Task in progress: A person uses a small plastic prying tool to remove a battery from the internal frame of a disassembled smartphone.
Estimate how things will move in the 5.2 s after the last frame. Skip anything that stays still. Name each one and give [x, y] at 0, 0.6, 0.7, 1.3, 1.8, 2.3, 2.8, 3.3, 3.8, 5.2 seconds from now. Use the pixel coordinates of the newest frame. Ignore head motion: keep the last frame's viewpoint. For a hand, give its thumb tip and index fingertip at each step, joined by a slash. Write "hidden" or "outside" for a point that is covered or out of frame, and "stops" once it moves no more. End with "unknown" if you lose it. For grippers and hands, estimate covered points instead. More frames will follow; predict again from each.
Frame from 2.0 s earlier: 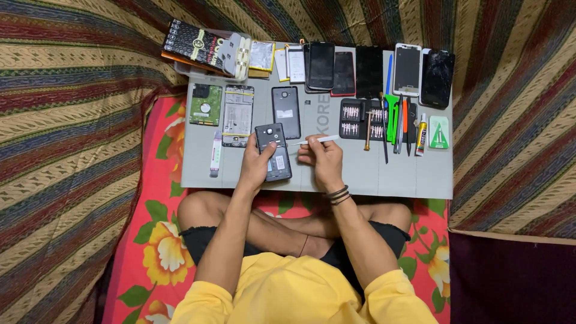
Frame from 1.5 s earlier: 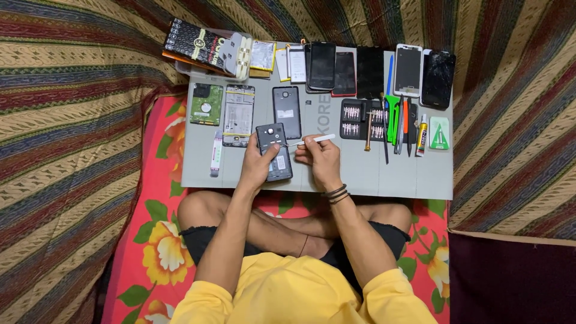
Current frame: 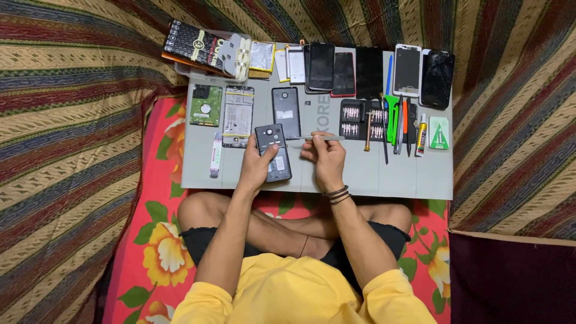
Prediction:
silver metal tweezers: [321, 138] [317, 132] [316, 132] [316, 133] [315, 133] [314, 132] [312, 127] [314, 131] [313, 132] [316, 147]
right hand: [317, 136]/[312, 134] [313, 135]/[310, 131] [312, 136]/[308, 132] [311, 135]/[308, 132] [311, 136]/[307, 132] [311, 134]/[307, 131] [309, 130]/[304, 125] [311, 133]/[306, 129] [310, 133]/[306, 130] [313, 146]/[309, 146]

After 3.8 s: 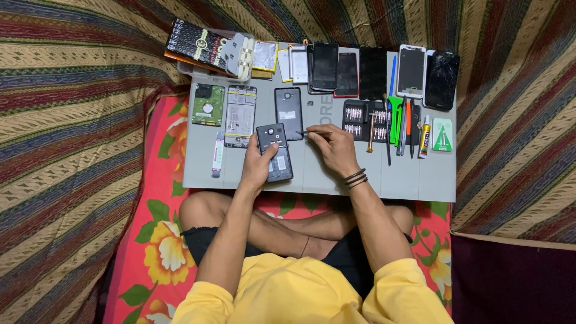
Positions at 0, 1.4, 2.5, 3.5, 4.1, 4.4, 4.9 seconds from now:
silver metal tweezers: [314, 133] [317, 148] [315, 149] [318, 149] [311, 136] stops
right hand: [312, 133]/[307, 131] [314, 147]/[310, 147] [313, 147]/[309, 147] [315, 148]/[311, 148] [309, 137]/[305, 138] [309, 137]/[304, 133] [308, 136]/[303, 133]

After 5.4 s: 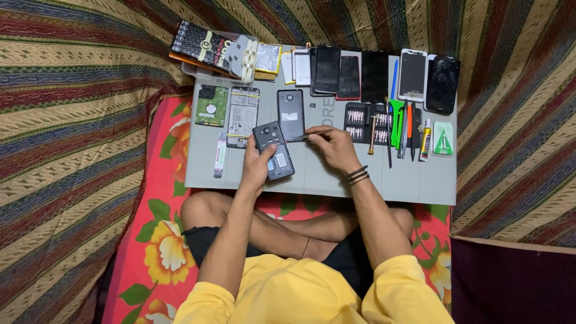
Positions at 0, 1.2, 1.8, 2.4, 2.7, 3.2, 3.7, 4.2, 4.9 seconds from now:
silver metal tweezers: [309, 135] [314, 133] [307, 138] [309, 135] [310, 134] [311, 134] [310, 134] [326, 142] [321, 149]
left hand: [274, 145]/[263, 131] [269, 144]/[260, 131] [270, 144]/[260, 131] [270, 144]/[260, 130] [270, 144]/[260, 130] [270, 144]/[261, 131] [270, 144]/[261, 131] [273, 145]/[254, 128] [270, 142]/[247, 127]
right hand: [311, 138]/[307, 134] [313, 134]/[308, 130] [308, 139]/[303, 135] [309, 136]/[304, 132] [310, 135]/[306, 130] [311, 136]/[307, 132] [310, 135]/[306, 131] [323, 142]/[318, 141] [318, 148]/[314, 149]

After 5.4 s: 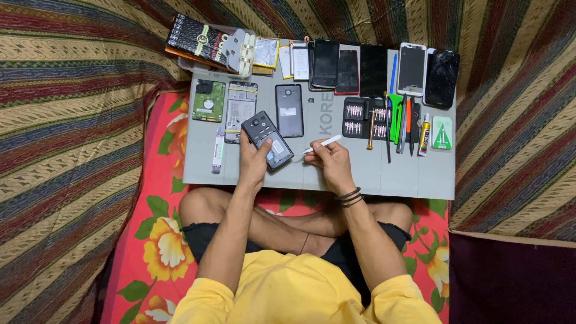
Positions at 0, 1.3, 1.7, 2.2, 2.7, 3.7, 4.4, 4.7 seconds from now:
silver metal tweezers: [320, 145] [321, 147] [324, 144] [325, 172] [320, 179] [324, 152] stops
right hand: [316, 145]/[312, 145] [318, 146]/[314, 145] [321, 143]/[317, 142] [320, 175]/[318, 171] [319, 181]/[315, 177] [322, 151]/[319, 149] stops

